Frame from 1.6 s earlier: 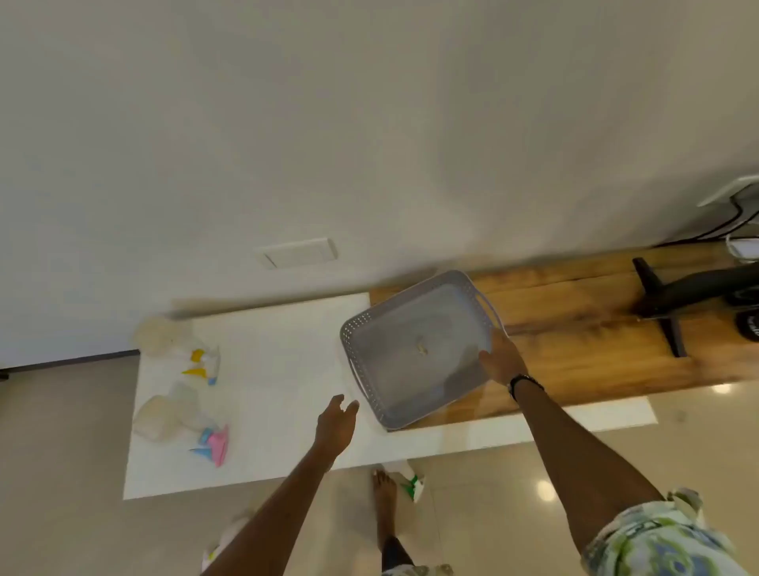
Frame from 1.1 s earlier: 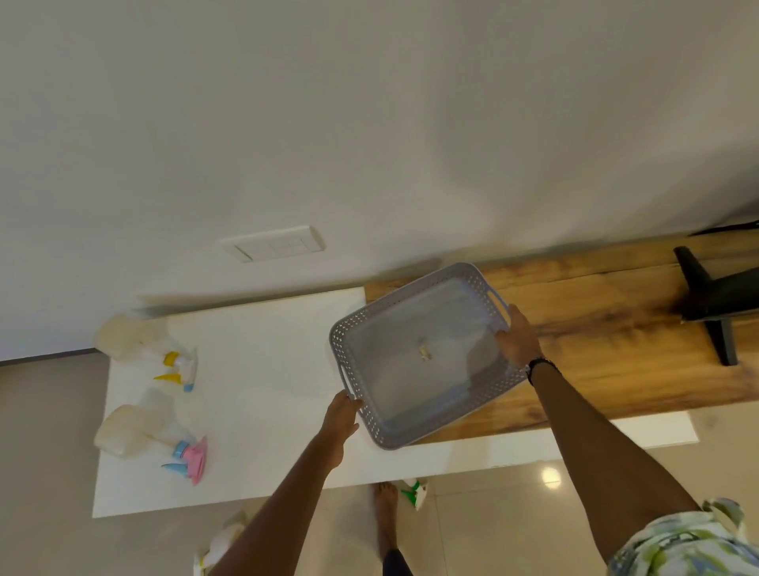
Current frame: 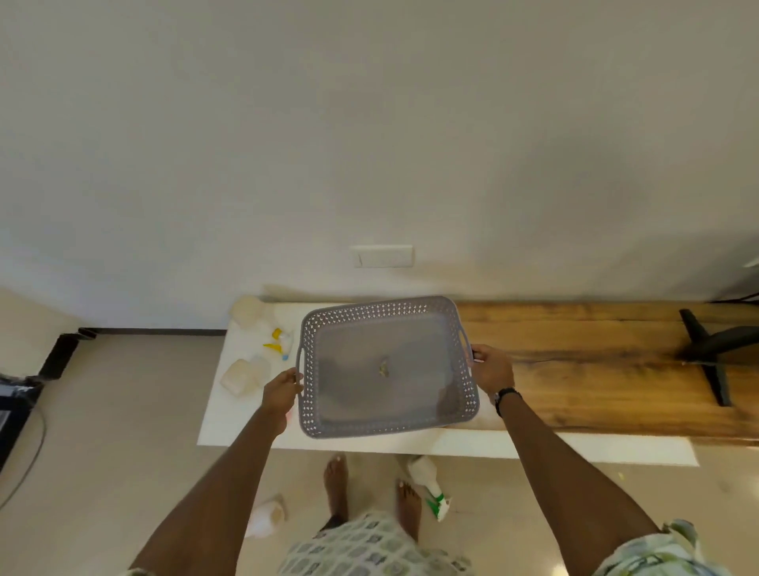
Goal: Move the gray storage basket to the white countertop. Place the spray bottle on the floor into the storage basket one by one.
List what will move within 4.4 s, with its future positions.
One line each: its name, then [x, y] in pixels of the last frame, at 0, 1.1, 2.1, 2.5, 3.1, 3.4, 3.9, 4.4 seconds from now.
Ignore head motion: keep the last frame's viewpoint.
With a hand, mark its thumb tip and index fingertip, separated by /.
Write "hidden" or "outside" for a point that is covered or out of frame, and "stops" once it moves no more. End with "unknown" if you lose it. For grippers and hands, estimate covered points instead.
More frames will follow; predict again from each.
gray storage basket: [387, 368] [325, 400] [349, 352] [347, 345] stops
left hand: [302, 392]/[305, 377] [236, 406]/[244, 394] [285, 357]/[288, 353] [292, 354]/[286, 346] [278, 391]/[284, 390] [249, 396]/[258, 394] [217, 423]/[223, 421] [203, 423]/[210, 422]
right hand: [462, 359]/[462, 354] [400, 400]/[401, 400] [409, 355]/[406, 353] [395, 355]/[402, 345] [337, 380]/[357, 361] [311, 380]/[312, 374] [286, 397]/[282, 394] [258, 404]/[260, 400]

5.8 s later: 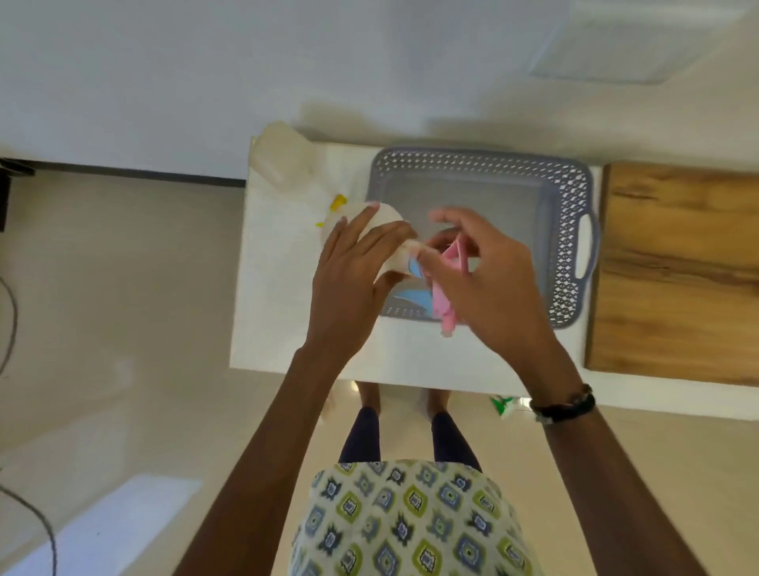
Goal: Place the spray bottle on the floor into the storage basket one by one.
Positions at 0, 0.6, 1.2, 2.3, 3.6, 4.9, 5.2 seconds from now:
spray bottle with pink head and blue trigger: [391, 252] [554, 206] [552, 210] [559, 206] stops
spray bottle with yellow trigger and blue nozzle: [299, 172] [299, 172] [299, 172] [299, 172] [406, 186] [490, 201] [490, 201]
left hand: [410, 261]/[405, 230] [565, 208]/[562, 179] [556, 220]/[549, 187] [347, 237]/[353, 228] [407, 190]/[410, 141] [465, 239]/[470, 206] [483, 336]/[494, 321]
right hand: [418, 247]/[426, 223] [555, 222]/[576, 183] [562, 216]/[575, 186] [429, 252]/[429, 234] [405, 214]/[430, 178] [501, 253]/[522, 216] [518, 343]/[527, 314]

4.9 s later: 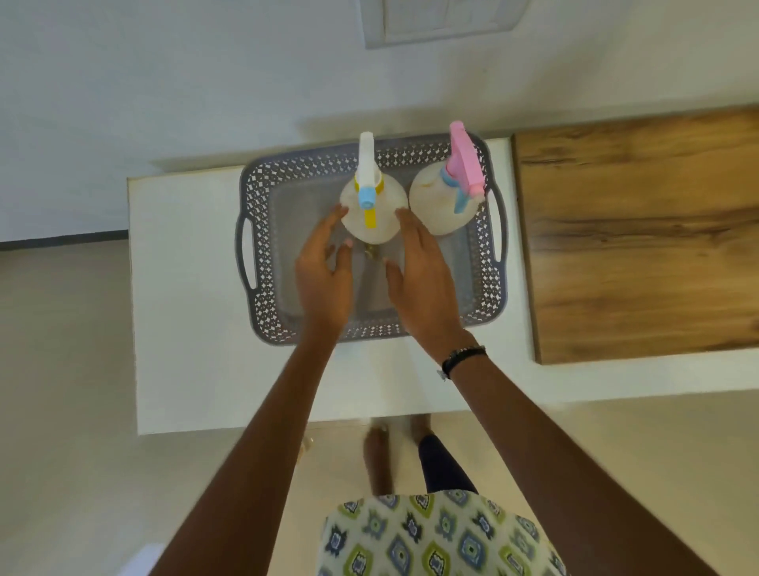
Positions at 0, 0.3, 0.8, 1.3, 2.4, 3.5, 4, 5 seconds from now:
spray bottle with green trigger: hidden [490, 413] [490, 413] [490, 413] [499, 441] [371, 351] [296, 225] [286, 208]
left hand: [345, 248]/[341, 209] [381, 357]/[389, 336] [428, 505]/[442, 490] [484, 491]/[489, 473] [505, 467]/[507, 450] [370, 375]/[362, 345] [289, 226]/[283, 201] [270, 305]/[273, 284]
right hand: [392, 256]/[405, 209] [424, 357]/[426, 322] [485, 506]/[483, 480] [533, 477]/[528, 458] [502, 470]/[509, 459] [374, 401]/[383, 349] [293, 253]/[300, 215] [316, 307]/[326, 274]

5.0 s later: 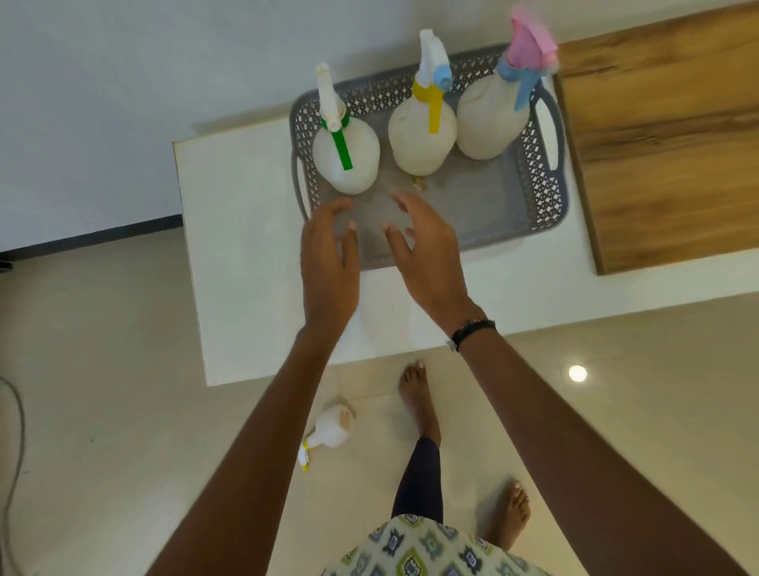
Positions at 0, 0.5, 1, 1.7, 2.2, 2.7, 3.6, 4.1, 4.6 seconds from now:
spray bottle with blue head and pink trigger: hidden hidden outside outside outside outside outside [471, 482] [522, 189]
left hand: [348, 224]/[347, 205] [543, 452]/[544, 432] outside outside outside outside outside [514, 558]/[516, 506] [529, 257]/[510, 211]
right hand: [391, 224]/[396, 193] [571, 448]/[565, 415] outside outside outside outside outside [480, 566]/[476, 518] [538, 233]/[548, 190]

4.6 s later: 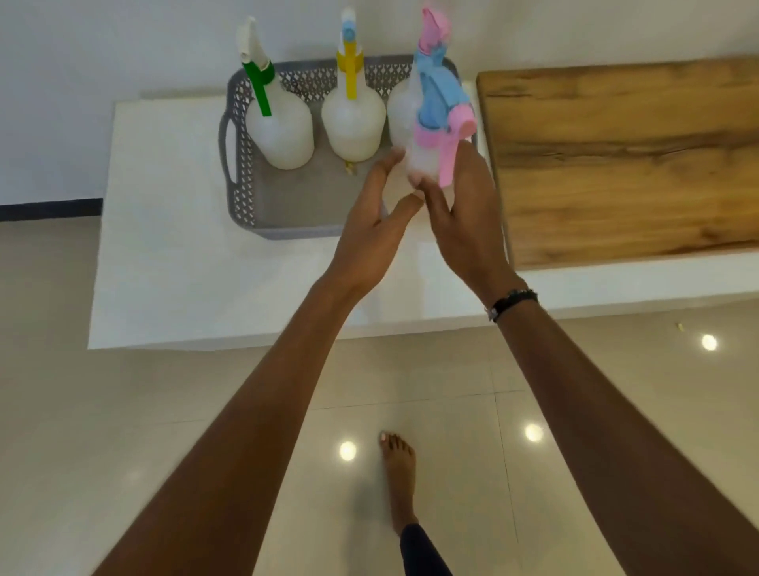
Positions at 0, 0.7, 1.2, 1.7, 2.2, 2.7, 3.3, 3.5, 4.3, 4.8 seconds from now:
spray bottle with white head and yellow nozzle: [241, 444] [241, 444] [241, 444] [241, 444] [235, 449] [242, 458] [223, 430] [237, 389] [340, 171] [343, 172]
left hand: [414, 195]/[402, 155] [408, 212]/[399, 162] [377, 243]/[373, 215] [231, 475]/[240, 459] [224, 479]/[230, 474] [227, 488]/[234, 482] [212, 424]/[212, 414] [225, 379]/[227, 359] [339, 175]/[326, 144] [344, 177]/[330, 154]
right hand: [422, 173]/[437, 140] [420, 165]/[441, 147] [430, 233]/[442, 216] [291, 443]/[281, 431] [257, 459]/[234, 428] [254, 484]/[248, 440] [227, 482]/[235, 408] [227, 450]/[252, 361] [344, 173]/[347, 137] [345, 178]/[346, 146]

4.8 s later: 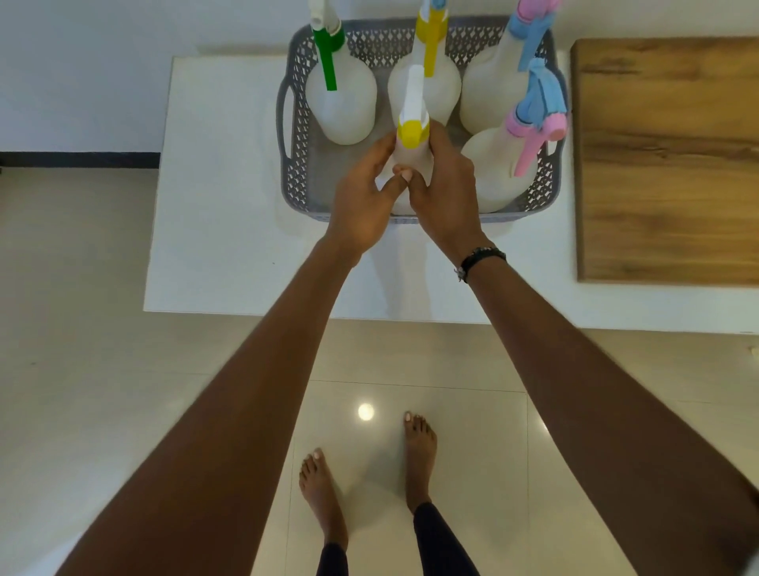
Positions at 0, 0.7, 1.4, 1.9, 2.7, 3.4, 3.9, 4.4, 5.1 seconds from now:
patterned white spray bottle with yellow collar: outside outside outside outside outside outside outside [308, 523] [335, 157]
left hand: [409, 167]/[395, 136] [364, 349]/[365, 323] outside outside outside outside outside outside [348, 197]/[309, 136]
right hand: [409, 165]/[414, 127] [383, 346]/[383, 317] outside outside outside outside outside outside [318, 159]/[323, 109]

